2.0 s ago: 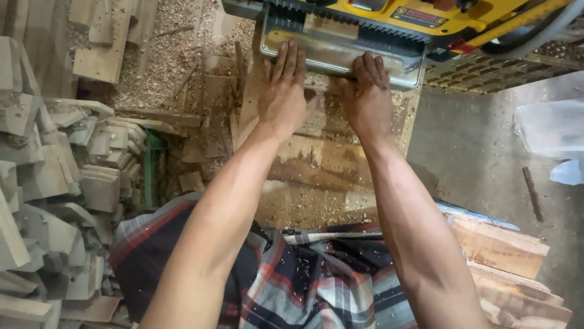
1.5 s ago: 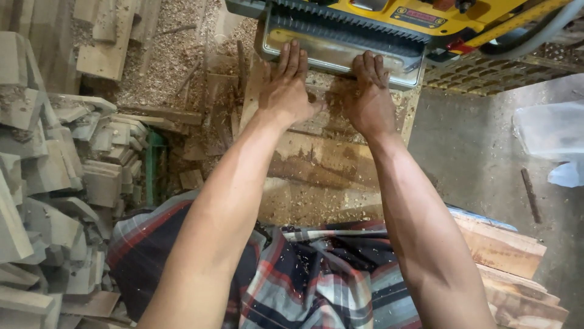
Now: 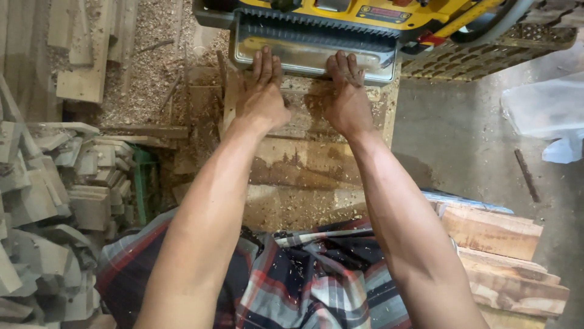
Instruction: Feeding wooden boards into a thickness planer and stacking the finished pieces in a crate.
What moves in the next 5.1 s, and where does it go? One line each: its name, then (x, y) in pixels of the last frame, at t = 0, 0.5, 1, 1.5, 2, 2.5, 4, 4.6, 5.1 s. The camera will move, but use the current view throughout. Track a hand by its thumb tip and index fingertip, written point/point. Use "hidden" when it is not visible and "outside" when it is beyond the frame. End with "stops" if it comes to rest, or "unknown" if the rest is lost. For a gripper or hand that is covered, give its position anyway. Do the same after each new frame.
pale pinkish wooden board: hidden hidden hidden outside outside outside (485, 213) (303, 124) (299, 81)
left hand: (295, 106)/(275, 55) (300, 108)/(276, 56) (408, 192)/(394, 146) outside/(566, 303) outside outside (440, 265)/(434, 230) (294, 201)/(271, 168) (285, 148)/(266, 120)
right hand: (311, 96)/(331, 57) (315, 98)/(333, 62) (522, 311)/(530, 304) outside outside outside (480, 299)/(496, 266) (303, 212)/(332, 164) (304, 140)/(311, 115)

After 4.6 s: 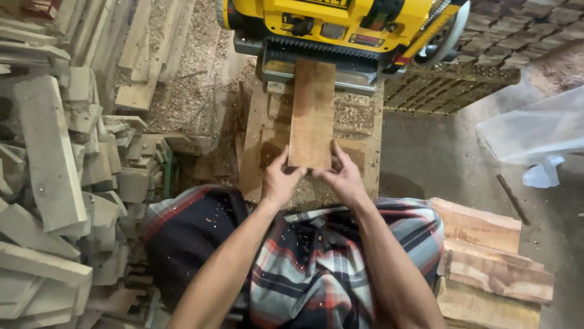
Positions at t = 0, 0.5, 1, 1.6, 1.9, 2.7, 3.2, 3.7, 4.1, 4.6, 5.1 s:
pale pinkish wooden board: (312, 114) (309, 85) (311, 66) (313, 58) (313, 56) (313, 51) (314, 54) (319, 57) (319, 54) (317, 56) (321, 53)
grey planer handwheel: (445, 35) (445, 35) (445, 35) (445, 35) (445, 35) (445, 41) (448, 49) (452, 39) (443, 35) (450, 47) (444, 50)
left hand: (305, 171)/(287, 146) (299, 125)/(286, 105) (299, 82)/(292, 71) (301, 60)/(299, 58) (301, 58)/(294, 57) (319, 59)/(293, 43) (319, 61)/(291, 47) (324, 61)/(297, 54) (327, 61)/(272, 46) (325, 56)/(272, 48) (351, 77)/(324, 55)
right hand: (313, 176)/(335, 141) (313, 129)/(318, 108) (313, 85)/(323, 68) (320, 68)/(334, 74) (318, 62)/(335, 73) (486, 9)/(484, 10) (428, 59)/(430, 57) (428, 49)/(443, 38) (467, 8)/(462, 2) (427, 55)/(447, 46) (458, 30)/(473, 36)

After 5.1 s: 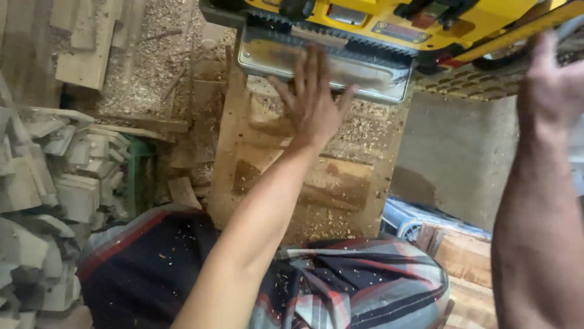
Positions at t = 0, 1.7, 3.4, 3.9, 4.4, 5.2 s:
grey planer handwheel: (511, 53) (519, 49) hidden hidden (526, 48) (526, 48)
left hand: (358, 86)/(322, 47) (344, 138)/(327, 80) (348, 137)/(328, 76) (348, 136)/(328, 76) (352, 133)/(333, 77) (493, 298)/(517, 255)
right hand: (546, 29)/(567, 40) (568, 24)/outside unknown

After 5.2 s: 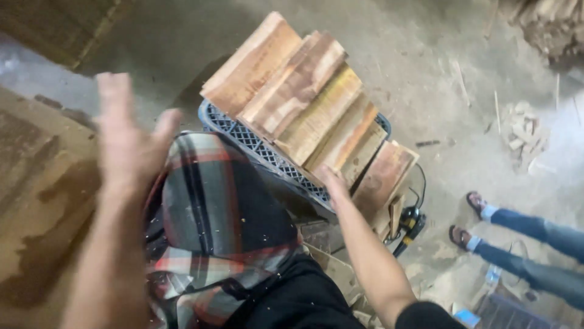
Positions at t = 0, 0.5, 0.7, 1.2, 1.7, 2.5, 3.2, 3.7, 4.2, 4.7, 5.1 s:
orange-streaked wooden board: (345, 139) (360, 130) (366, 141) (370, 140) (230, 114) outside outside outside outside outside hidden
left hand: (174, 115)/(122, 77) (341, 175)/(326, 153) (349, 161)/(333, 145) (347, 153)/(335, 142) (243, 164)/(224, 138) (36, 296)/outside outside outside outside outside outside
right hand: (325, 169)/(327, 174) (336, 161)/(346, 159) (362, 164)/(369, 158) (368, 169)/(374, 153) (267, 164)/(275, 122) (48, 270)/(5, 249) outside outside outside outside outside

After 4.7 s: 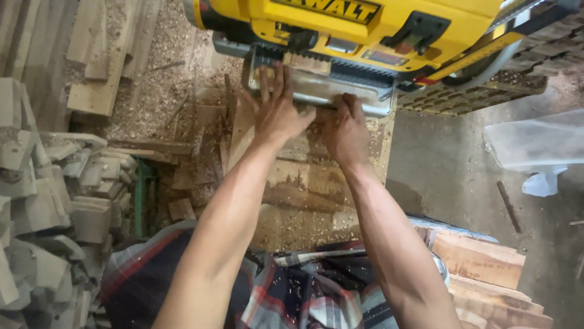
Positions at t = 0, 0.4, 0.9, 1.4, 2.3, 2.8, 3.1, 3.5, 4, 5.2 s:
left hand: (318, 107)/(286, 66) (311, 137)/(296, 91) (305, 141)/(295, 93) (304, 140)/(294, 93) (306, 140)/(293, 94) (304, 140)/(294, 93) (302, 140)/(294, 94) (305, 143)/(296, 92) (410, 245)/(404, 213) outside
right hand: (330, 113)/(335, 97) (328, 126)/(337, 99) (323, 139)/(337, 98) (323, 142)/(338, 98) (328, 138)/(339, 97) (329, 139)/(339, 97) (329, 139)/(339, 97) (329, 147)/(341, 116) outside outside

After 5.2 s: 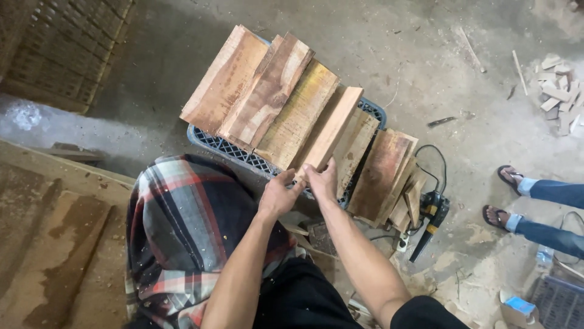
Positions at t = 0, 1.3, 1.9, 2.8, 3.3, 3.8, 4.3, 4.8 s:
light yellow wooden board: (330, 134) (353, 152) (339, 153) (156, 141) outside outside outside outside
tan wooden board: (356, 151) (324, 149) (362, 123) (362, 123) hidden hidden hidden hidden
left hand: (304, 184)/(294, 172) (300, 181)/(296, 167) (323, 174)/(314, 157) (186, 178)/(172, 156) (55, 304)/(32, 298) (55, 320)/(21, 327) (8, 314)/outside outside
right hand: (304, 166)/(328, 158) (356, 190)/(359, 178) (354, 166)/(350, 161) (219, 174)/(214, 135) (60, 276)/(35, 245) (42, 328)/outside (7, 305)/outside outside

